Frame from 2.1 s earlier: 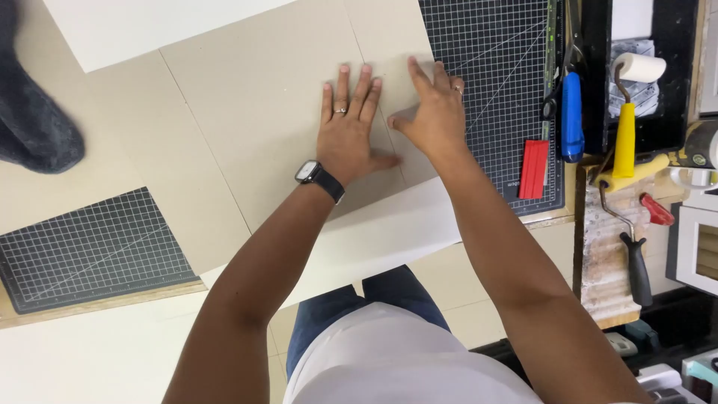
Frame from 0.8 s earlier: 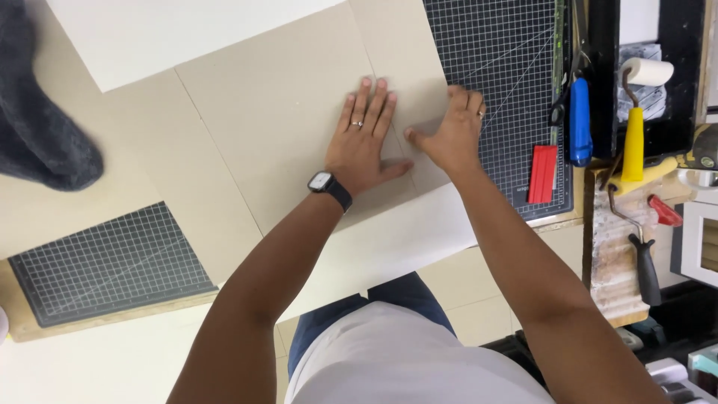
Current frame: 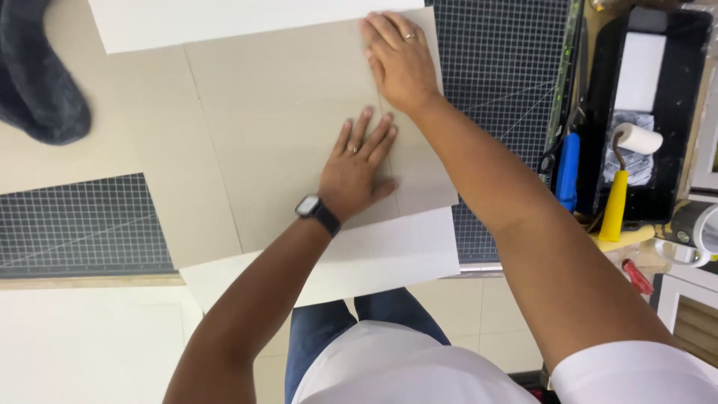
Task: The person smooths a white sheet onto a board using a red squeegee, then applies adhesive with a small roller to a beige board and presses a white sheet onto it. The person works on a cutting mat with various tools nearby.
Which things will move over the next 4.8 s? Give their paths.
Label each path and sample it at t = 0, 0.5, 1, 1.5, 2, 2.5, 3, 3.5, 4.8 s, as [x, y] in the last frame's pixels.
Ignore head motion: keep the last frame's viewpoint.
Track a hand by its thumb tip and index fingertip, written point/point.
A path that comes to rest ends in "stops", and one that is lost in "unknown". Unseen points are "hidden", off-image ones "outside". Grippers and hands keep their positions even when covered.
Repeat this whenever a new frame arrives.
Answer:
white sheet with beige board panels: [297, 135] [297, 135] [297, 135] [297, 135] [296, 134] [289, 178] [294, 144] [297, 118] [322, 112]
red squeegee: [522, 221] [522, 221] [522, 221] [522, 221] [522, 221] [522, 221] [522, 221] [522, 221] [437, 83]
left hand: [396, 184]/[394, 129] [403, 242]/[405, 210] [406, 241]/[410, 211] [415, 271]/[406, 218] [315, 295]/[338, 274] [305, 343]/[308, 338] unknown
right hand: [370, 50]/[362, 21] [369, 52]/[361, 28] [400, 160]/[405, 125] [376, 57]/[395, 1] [358, 61]/[359, 14] [519, 107]/[538, 76] [467, 166]/[501, 117] [438, 322]/[432, 301] [445, 95]/[446, 77]

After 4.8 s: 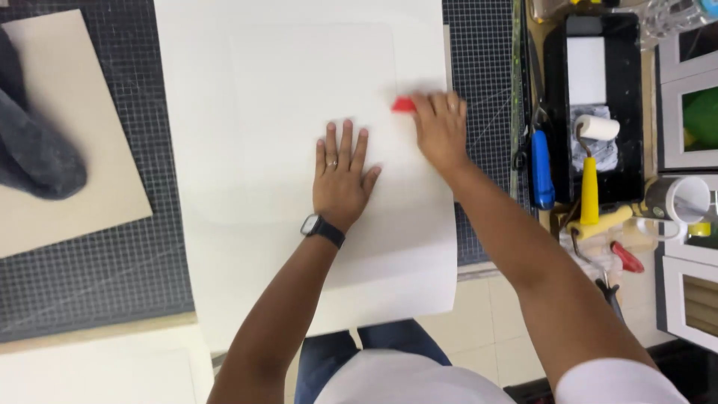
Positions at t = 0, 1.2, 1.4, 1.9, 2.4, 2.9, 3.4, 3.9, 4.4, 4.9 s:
red squeegee: [406, 104] [415, 155] [416, 191] [420, 141] [428, 11] [417, 10] [396, 12] [401, 22] [406, 33] [423, 196]
left hand: [379, 168]/[364, 131] [374, 162]/[365, 129] [375, 163]/[368, 131] [400, 158]/[389, 125] [400, 145]/[390, 120] [410, 116]/[401, 82] [411, 115]/[401, 81] [404, 116]/[398, 84] [394, 126]/[390, 93] [388, 132]/[386, 101]
right hand: [415, 114]/[413, 98] [424, 162]/[415, 146] [425, 195]/[416, 180] [439, 140]/[420, 132] [432, 16]/outside [423, 20]/[420, 2] [403, 20]/outside unknown

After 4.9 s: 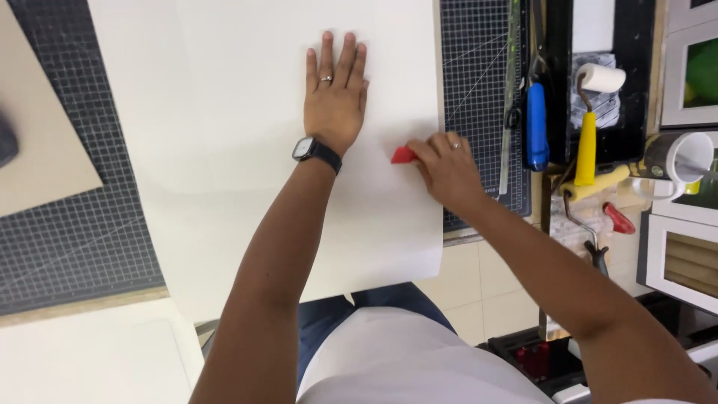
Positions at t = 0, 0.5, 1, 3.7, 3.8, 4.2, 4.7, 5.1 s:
red squeegee: [404, 155] [390, 146] [424, 165] hidden hidden [165, 179] [159, 172] [144, 175]
left hand: [365, 81]/[363, 43] [356, 180]/[354, 145] [359, 196]/[354, 160] [225, 245]/[198, 212] [226, 245]/[199, 211] [248, 246]/[231, 212] [234, 252]/[210, 217] [228, 248]/[206, 218]
right hand: [417, 155]/[411, 142] [399, 152]/[395, 136] [427, 172]/[428, 155] unknown

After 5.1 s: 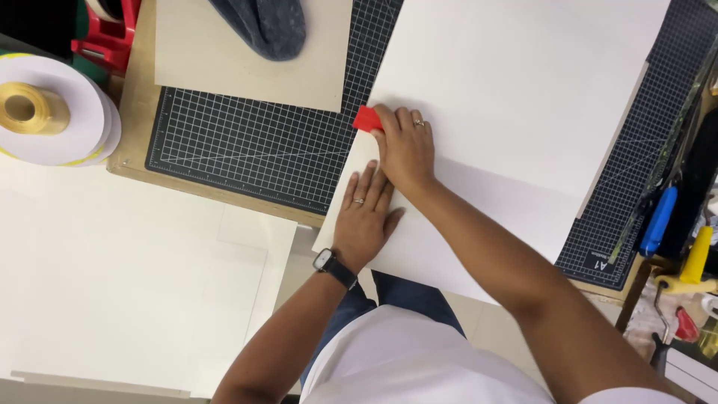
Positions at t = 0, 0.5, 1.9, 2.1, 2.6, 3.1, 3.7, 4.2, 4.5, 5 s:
red squeegee: [367, 119] [399, 129] [415, 121] [426, 69] [392, 98] outside outside outside outside outside
left hand: [405, 209]/[395, 175] [400, 206]/[391, 167] [428, 182]/[427, 150] [427, 182]/[427, 149] [430, 175]/[427, 150] [435, 165]/[433, 141] [482, 50]/[472, 3] [481, 46]/outside [479, 47]/[470, 0] [498, 81]/[493, 38]
right hand: [372, 132]/[377, 108] [405, 146]/[411, 126] [431, 124]/[430, 109] [437, 77]/[436, 62] [422, 91]/[410, 75] outside outside outside outside outside

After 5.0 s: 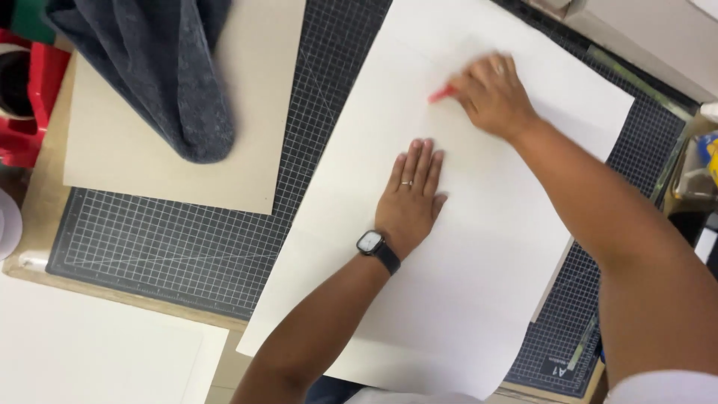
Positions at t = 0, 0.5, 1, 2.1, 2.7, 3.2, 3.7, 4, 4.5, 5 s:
red squeegee: [443, 93] [415, 43] [446, 69] [378, 212] [367, 240] [358, 252] [378, 227] [375, 192] [311, 216] [324, 187]
left hand: [446, 197]/[440, 156] [445, 197]/[439, 157] [438, 212]/[431, 172] [372, 316]/[367, 272] [362, 327]/[358, 283] [362, 328]/[359, 284] [362, 329]/[359, 284] [358, 327]/[356, 286] stops
right hand: [454, 92]/[453, 92] [421, 50]/[422, 19] [451, 90]/[456, 52] [384, 225]/[383, 200] [379, 251]/[374, 228] [370, 262]/[366, 238] [384, 248]/[381, 225] [386, 205]/[386, 181] [332, 219]/[323, 196] [332, 205]/[321, 182]

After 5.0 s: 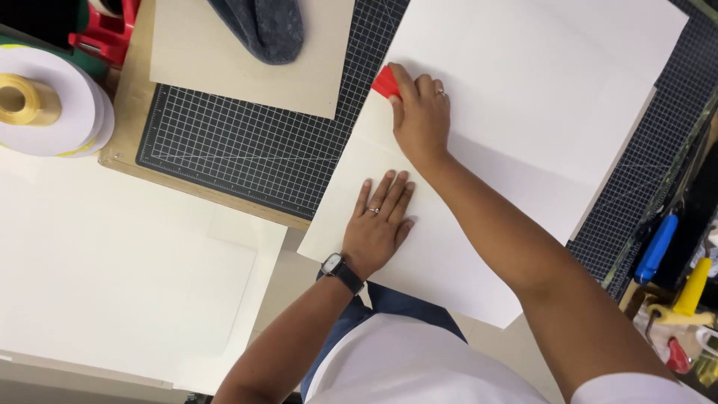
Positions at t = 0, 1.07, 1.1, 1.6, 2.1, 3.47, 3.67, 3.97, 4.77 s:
white sheet with beige board panels: [499, 112] [499, 112] [499, 112] [499, 112] [485, 164] hidden hidden [476, 147] [483, 130]
red squeegee: [386, 82] [613, 14] [620, 12] [659, 199] [647, 206] stops
left hand: [412, 217]/[411, 182] [403, 187]/[403, 163] [400, 183]/[399, 158] [399, 171]/[385, 128] [353, 243]/[330, 211] unknown

